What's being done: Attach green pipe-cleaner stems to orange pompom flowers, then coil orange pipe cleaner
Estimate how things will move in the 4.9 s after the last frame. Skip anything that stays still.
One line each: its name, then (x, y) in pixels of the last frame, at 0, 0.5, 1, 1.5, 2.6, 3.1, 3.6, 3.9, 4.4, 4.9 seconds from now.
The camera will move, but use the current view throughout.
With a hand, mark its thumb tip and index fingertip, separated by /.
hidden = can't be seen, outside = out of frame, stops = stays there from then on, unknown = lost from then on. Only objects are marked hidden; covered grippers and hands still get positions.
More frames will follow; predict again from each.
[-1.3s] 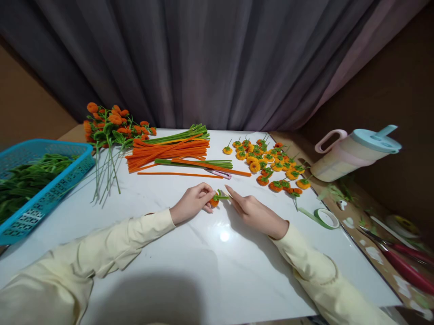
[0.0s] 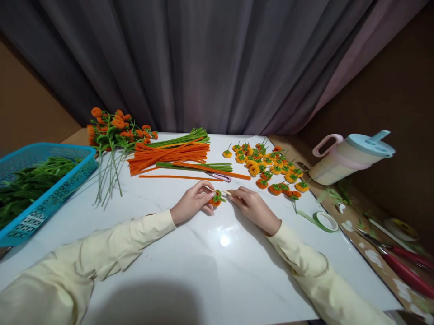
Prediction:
orange pompom flower with green stem: (216, 200) (219, 209) (223, 207) (222, 206) (219, 209) (219, 209) (217, 210) stops
thin wooden stick: (227, 195) (241, 197) stops
left hand: (218, 193)/(213, 190) (219, 202)/(216, 202) (221, 201)/(221, 204) (222, 200)/(222, 202) (215, 202)/(223, 206) (217, 200)/(217, 204) stops
right hand: (232, 195)/(226, 193) (225, 204)/(225, 206) (226, 201)/(228, 207) (227, 200)/(228, 206) (225, 209)/(219, 212) (233, 206)/(219, 203) (230, 208)/(220, 204) (226, 209)/(218, 207) (224, 209)/(218, 208) (228, 209)/(219, 207)

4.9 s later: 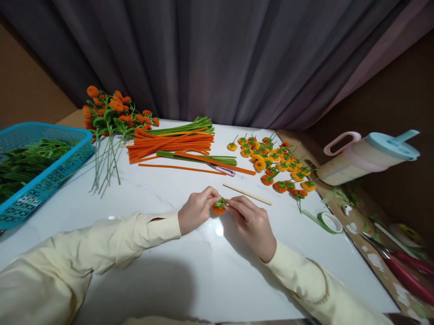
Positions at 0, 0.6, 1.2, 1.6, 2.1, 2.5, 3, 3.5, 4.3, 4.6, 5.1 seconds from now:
left hand: (217, 197)/(219, 201) (215, 198)/(219, 203) (219, 198)/(221, 201) (220, 198)/(221, 198) (227, 206)/(224, 199) (227, 205)/(224, 199) (228, 204)/(223, 199) (228, 205)/(220, 207) (225, 200)/(230, 194) (226, 201)/(229, 201) (224, 195)/(224, 198)
right hand: (232, 205)/(223, 202) (227, 205)/(221, 207) (229, 204)/(225, 203) (230, 205)/(225, 205) (235, 203)/(229, 202) (233, 204)/(227, 205) (232, 201)/(232, 201) (232, 203)/(231, 208) (234, 199)/(234, 205) (232, 202)/(233, 208) (232, 201)/(229, 202)

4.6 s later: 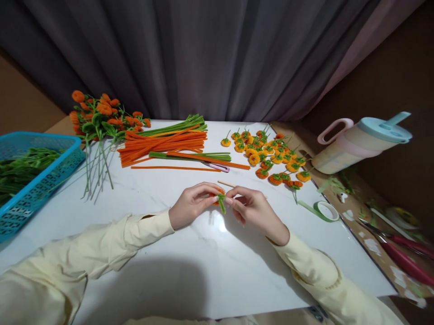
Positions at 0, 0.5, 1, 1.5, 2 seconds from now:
orange pompom flower with green stem: (219, 200) (216, 199) (214, 205) (214, 206) (212, 208)
left hand: (218, 198)/(222, 197) (217, 191)/(218, 195) (216, 195)/(216, 199) (217, 196)/(215, 201) (213, 198)/(214, 202)
right hand: (225, 198)/(226, 203) (225, 197)/(222, 199) (232, 203)/(217, 205) (232, 202)/(217, 203) (223, 208)/(216, 208)

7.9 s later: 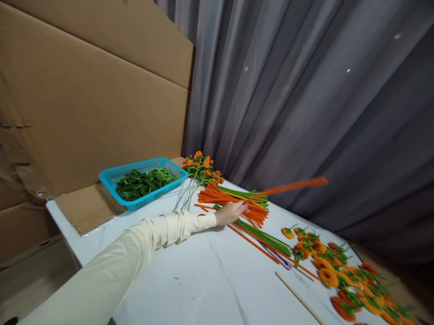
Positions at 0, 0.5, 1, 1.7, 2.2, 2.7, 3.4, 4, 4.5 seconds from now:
orange pipe cleaner: (279, 189) (292, 264) (250, 281) (241, 257) (237, 248) (234, 273) (186, 273) (178, 281) (177, 282)
orange pipe cleaner: (283, 190) (295, 268) (253, 283) (242, 261) (241, 264) (270, 296) outside outside outside
left hand: (246, 205)/(249, 212) (254, 266)/(254, 286) (216, 275)/(225, 296) (210, 270)/(214, 295) (212, 261)/(224, 281) (255, 242)/(256, 260) (255, 269)/(242, 283) (252, 287)/(243, 299) (250, 286)/(239, 296)

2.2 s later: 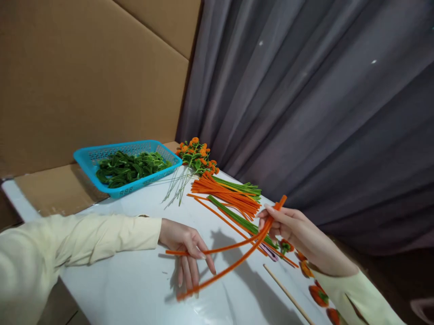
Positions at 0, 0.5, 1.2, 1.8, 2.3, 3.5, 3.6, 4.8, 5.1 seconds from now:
orange pipe cleaner: (234, 246) (229, 272) (177, 272) (168, 280) (166, 281) (163, 282) stops
orange pipe cleaner: (237, 263) (265, 297) outside outside outside outside outside outside outside
left hand: (206, 258)/(217, 278) (254, 241)/(252, 258) (250, 267)/(236, 279) (245, 283)/(234, 293) (243, 282)/(230, 290) (239, 283)/(227, 295) (238, 284)/(227, 295) stops
right hand: (264, 206)/(260, 218) (243, 230)/(243, 242) (253, 287)/(249, 315) (248, 288)/(242, 303) (243, 287)/(241, 301) (242, 288)/(237, 300) (241, 288)/(237, 300) (241, 290)/(235, 303) (241, 290)/(234, 304)

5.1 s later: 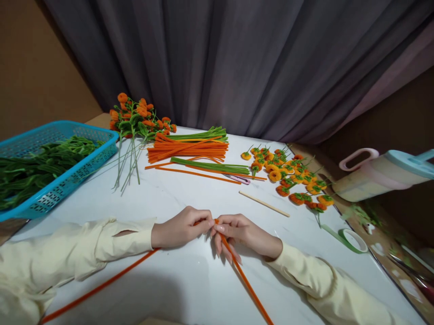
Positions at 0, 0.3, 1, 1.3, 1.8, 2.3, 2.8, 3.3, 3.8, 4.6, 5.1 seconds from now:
orange pipe cleaner: (244, 278) (245, 278) (245, 278) (246, 278) (245, 278) (243, 278) (241, 280) (243, 279) (245, 278) (254, 286) (251, 279)
right hand: (216, 225)/(215, 237) (216, 226)/(215, 237) (216, 226)/(213, 236) (217, 225)/(215, 236) (216, 224)/(217, 236) (215, 225)/(221, 241) (212, 221)/(216, 237) (215, 222)/(214, 235) (216, 226)/(219, 238) (220, 228)/(210, 218) (217, 221)/(211, 225)

